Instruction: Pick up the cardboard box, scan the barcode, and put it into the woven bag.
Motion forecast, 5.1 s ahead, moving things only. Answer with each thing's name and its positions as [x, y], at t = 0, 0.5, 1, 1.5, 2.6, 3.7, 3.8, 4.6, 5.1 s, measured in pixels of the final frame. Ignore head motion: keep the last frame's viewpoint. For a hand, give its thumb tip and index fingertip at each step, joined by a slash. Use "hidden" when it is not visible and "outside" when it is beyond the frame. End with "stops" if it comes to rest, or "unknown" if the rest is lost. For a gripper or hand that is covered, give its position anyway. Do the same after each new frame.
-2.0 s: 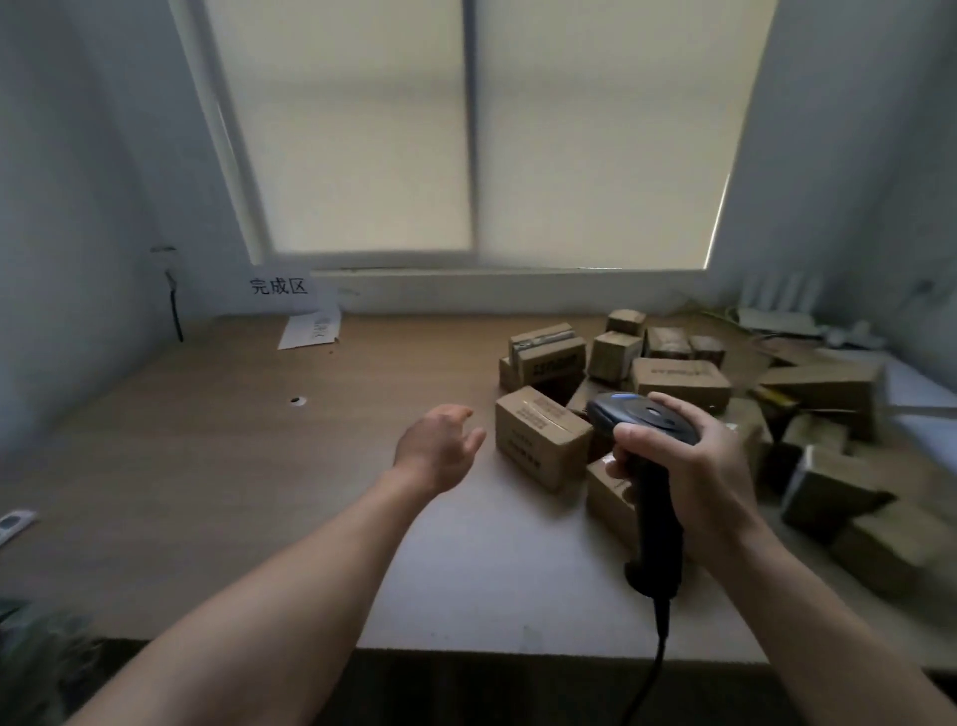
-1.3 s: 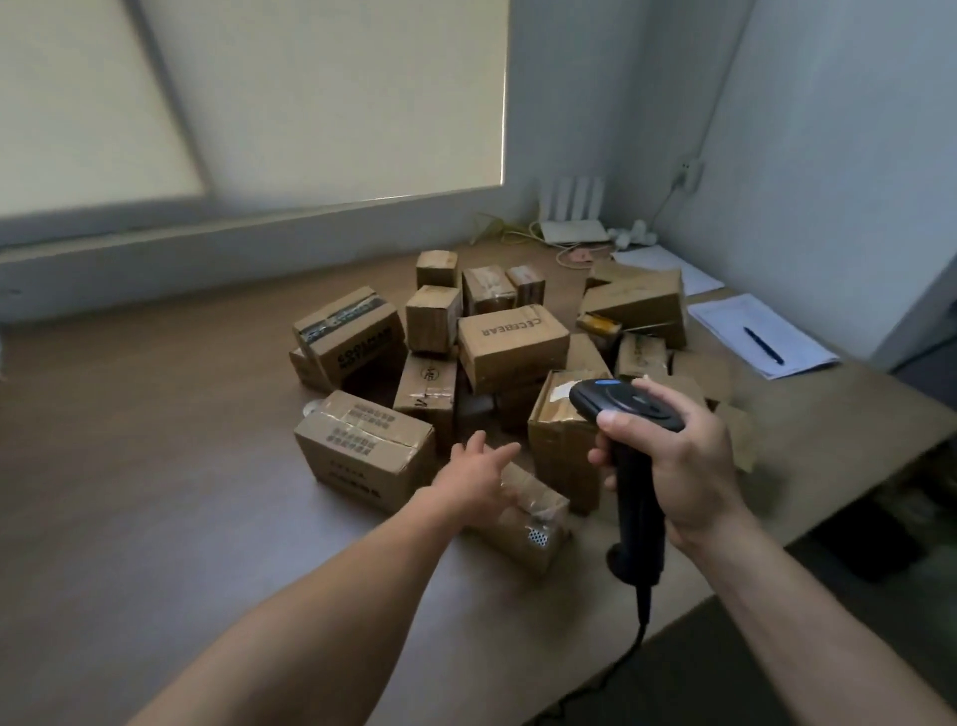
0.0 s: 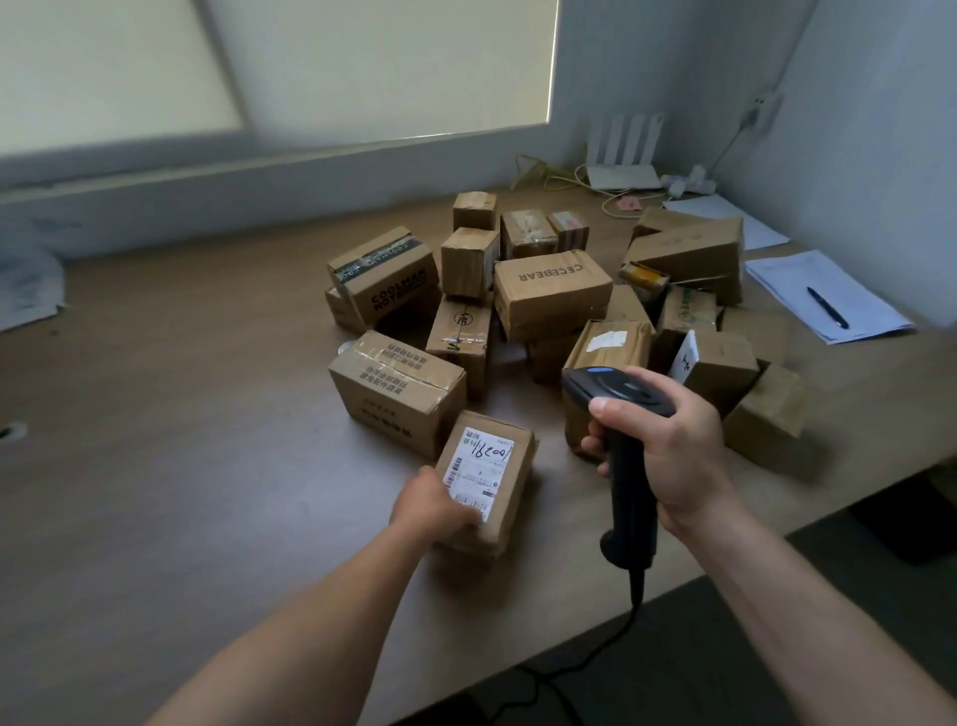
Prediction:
black handheld barcode scanner: [628, 458] [630, 442] [669, 476] [618, 689] outside hidden hidden hidden hidden
flat cardboard box with handwritten label: [483, 482] [559, 520] [546, 488] [373, 588] hidden hidden hidden hidden hidden
left hand: [481, 517]/[443, 481] [530, 529]/[537, 485] [515, 502]/[513, 457] [343, 489]/[326, 437] outside outside outside outside unknown
right hand: [592, 395]/[610, 368] [598, 381]/[609, 354] [627, 398]/[641, 365] [531, 641]/[531, 498] unknown

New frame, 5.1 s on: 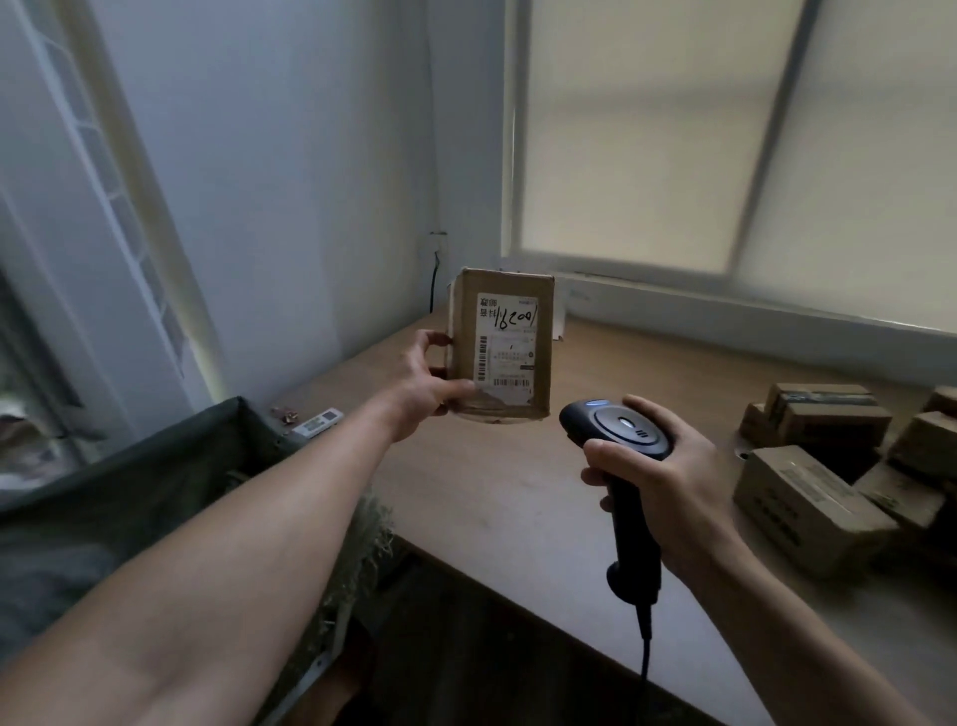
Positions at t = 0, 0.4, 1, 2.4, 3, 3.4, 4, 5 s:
black handheld barcode scanner: [627, 491] [419, 479] [315, 468] [343, 466] [364, 471] [437, 487] outside outside
flat cardboard box with handwritten label: [502, 344] [309, 406] [306, 536] [304, 549] [308, 551] [272, 541] [272, 541] hidden
left hand: [471, 390]/[456, 347] [278, 444]/[257, 417] [254, 543]/[264, 525] [270, 526]/[284, 520] [274, 522]/[272, 509] [357, 465]/[355, 453] [684, 482]/[669, 466] outside/[952, 425]
right hand: [578, 453]/[618, 392] [380, 453]/[410, 401] [280, 453]/[310, 411] [316, 451]/[341, 417] [336, 450]/[370, 417] [408, 458]/[440, 420] [926, 544]/[949, 490] outside

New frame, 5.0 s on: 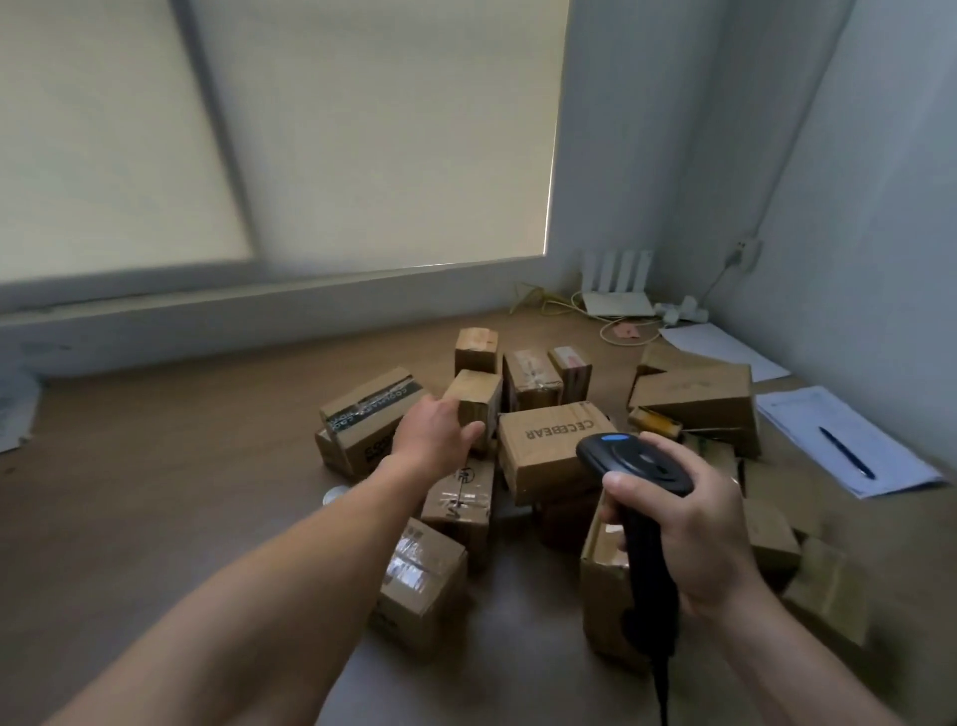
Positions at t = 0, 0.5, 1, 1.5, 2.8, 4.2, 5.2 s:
black handheld barcode scanner: [643, 530] [602, 477] [590, 510] outside hidden outside hidden
small cardboard box with handwritten label: [474, 404] [476, 404] [457, 417] [348, 542] hidden outside hidden
left hand: [483, 422]/[465, 419] [496, 400]/[479, 397] [445, 434]/[426, 397] [309, 677]/[265, 554] unknown
right hand: [600, 472]/[626, 436] [573, 436]/[600, 400] [558, 462]/[583, 423] outside/[558, 700] unknown

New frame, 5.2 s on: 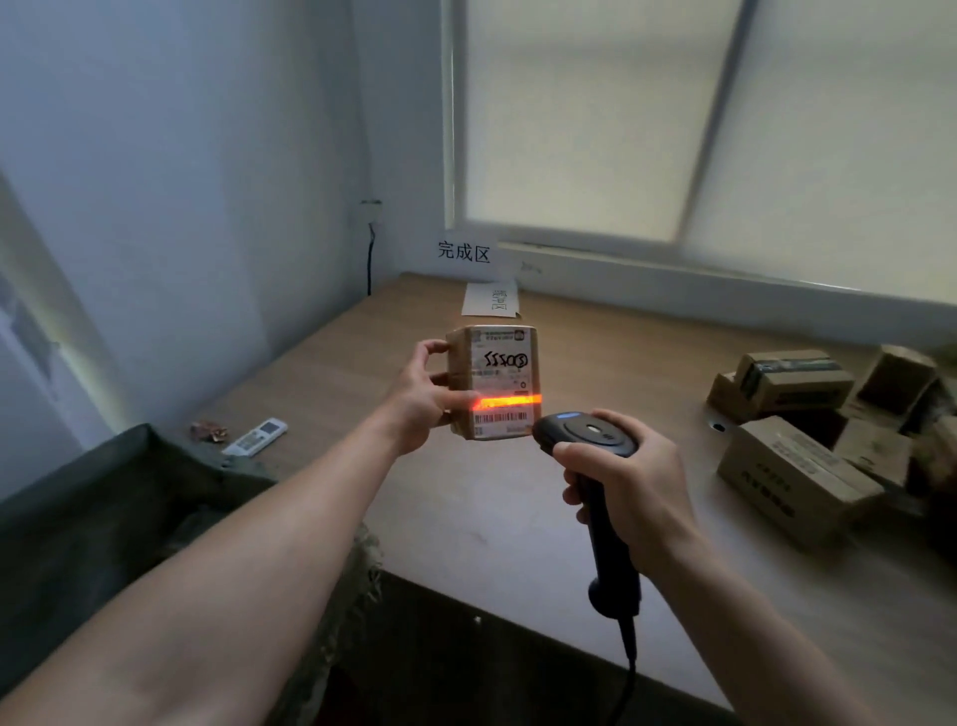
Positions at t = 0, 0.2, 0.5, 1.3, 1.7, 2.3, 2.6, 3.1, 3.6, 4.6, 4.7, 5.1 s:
black handheld barcode scanner: [598, 504] [553, 504] [494, 503] [434, 505] [431, 516] [281, 570] [237, 591] [243, 595] [470, 580] outside outside outside
small cardboard box with handwritten label: [495, 382] [455, 372] [406, 361] [335, 365] [306, 368] [118, 516] [64, 606] [54, 631] [71, 642] stops
left hand: [477, 405]/[457, 353] [435, 394]/[417, 344] [384, 383]/[363, 334] [316, 387]/[290, 341] [291, 396]/[259, 348] [97, 540]/[58, 502] [38, 623]/[1, 613] outside/[5, 646] [274, 488]/[272, 481] [942, 505]/[896, 473] [921, 494]/[884, 470] [886, 479]/[870, 449]
right hand: [552, 452]/[573, 421] [500, 454]/[527, 416] [444, 458]/[468, 416] [377, 468]/[403, 413] [371, 480]/[402, 415] [206, 558]/[254, 469] [160, 584]/[211, 507] [172, 587]/[223, 514] [419, 554]/[445, 470] outside outside outside

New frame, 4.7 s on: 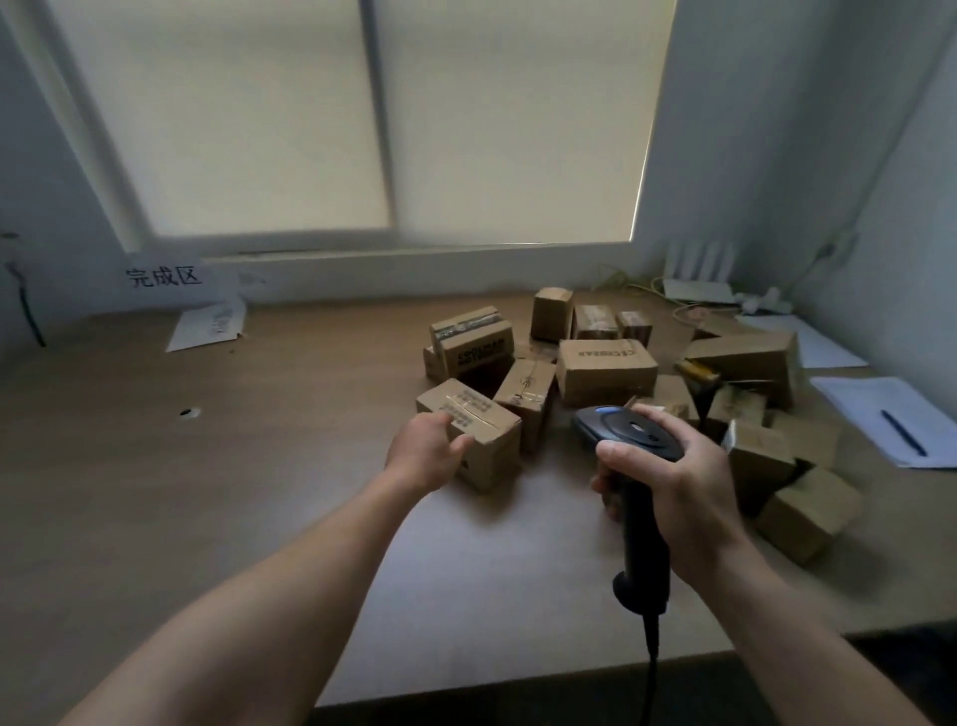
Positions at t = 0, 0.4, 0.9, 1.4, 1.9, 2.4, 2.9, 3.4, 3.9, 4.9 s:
black handheld barcode scanner: [639, 498] [576, 406] [548, 395] [507, 397] [513, 411] [517, 447] [438, 518] outside outside outside
cardboard box marked 3753: [473, 431] [468, 437] [447, 455] [440, 464] [450, 444] [414, 407] [295, 423] outside outside outside
left hand: [471, 432]/[459, 417] [511, 414]/[506, 390] [481, 443]/[479, 437] [434, 449]/[414, 427] [423, 453]/[420, 408] [385, 450]/[366, 376] [258, 494]/[226, 395] outside outside outside
right hand: [591, 445]/[625, 399] [552, 368]/[581, 347] [528, 364]/[551, 343] [483, 370]/[502, 345] [489, 378]/[507, 359] [479, 400]/[501, 365] [379, 466]/[413, 398] outside outside outside

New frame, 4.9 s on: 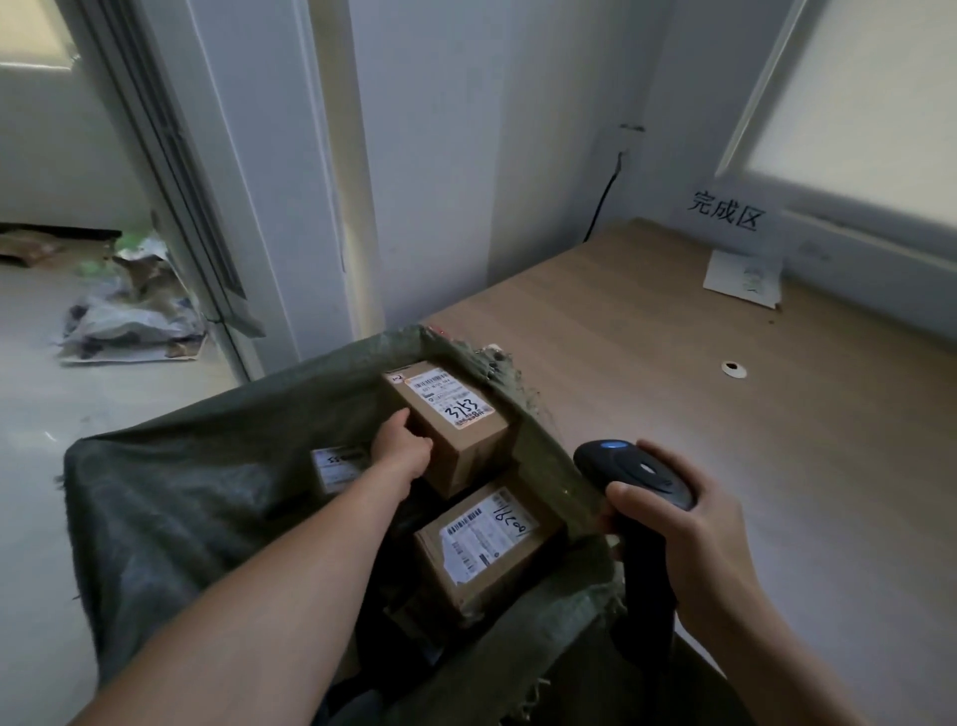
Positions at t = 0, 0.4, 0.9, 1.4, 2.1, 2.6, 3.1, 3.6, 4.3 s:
black handheld barcode scanner: [641, 536] [740, 572] outside hidden outside outside outside outside outside
cardboard box marked 3753: [446, 422] [458, 428] [597, 503] stops
left hand: [427, 440]/[411, 409] [432, 408]/[425, 390] [944, 523]/[883, 466] outside outside outside outside outside outside
right hand: [606, 500]/[628, 440] [708, 530]/[718, 453] outside unknown

